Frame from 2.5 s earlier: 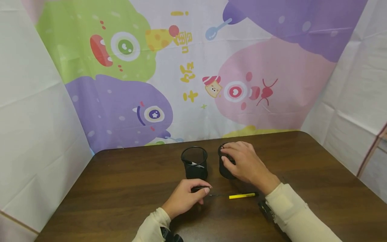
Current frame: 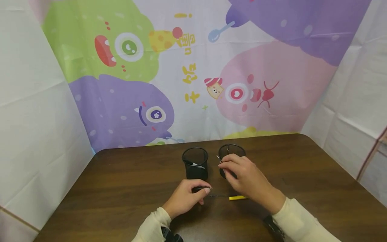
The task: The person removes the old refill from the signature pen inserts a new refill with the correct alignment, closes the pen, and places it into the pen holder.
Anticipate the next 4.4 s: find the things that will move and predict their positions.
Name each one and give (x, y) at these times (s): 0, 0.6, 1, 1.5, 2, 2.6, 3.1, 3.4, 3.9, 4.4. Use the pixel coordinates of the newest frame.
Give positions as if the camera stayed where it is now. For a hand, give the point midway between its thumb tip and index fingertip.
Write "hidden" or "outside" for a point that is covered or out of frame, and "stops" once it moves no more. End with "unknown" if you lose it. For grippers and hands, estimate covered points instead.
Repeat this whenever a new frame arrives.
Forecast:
thin pen refill: (221, 160) (218, 171) (218, 179) (216, 181) (216, 183) (215, 186) stops
right hand: (218, 166) (220, 172) (218, 176) (217, 178) (216, 181) (216, 183) stops

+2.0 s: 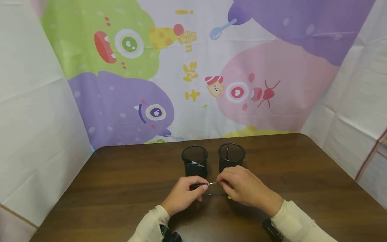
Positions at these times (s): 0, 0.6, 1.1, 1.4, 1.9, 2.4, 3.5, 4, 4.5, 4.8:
right hand: (216, 180) (215, 182) (215, 182) (214, 183) (215, 182) (214, 183) (210, 187) (217, 181) stops

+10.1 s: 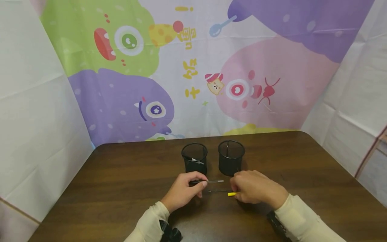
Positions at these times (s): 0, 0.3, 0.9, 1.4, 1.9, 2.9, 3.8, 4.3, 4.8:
yellow pen barrel: (233, 194) (233, 195) (230, 192) (228, 187) (228, 185) (229, 178) (227, 178) (225, 178) (221, 180)
right hand: (233, 191) (233, 192) (231, 190) (228, 186) (228, 184) (228, 177) (226, 177) (225, 177) (220, 178)

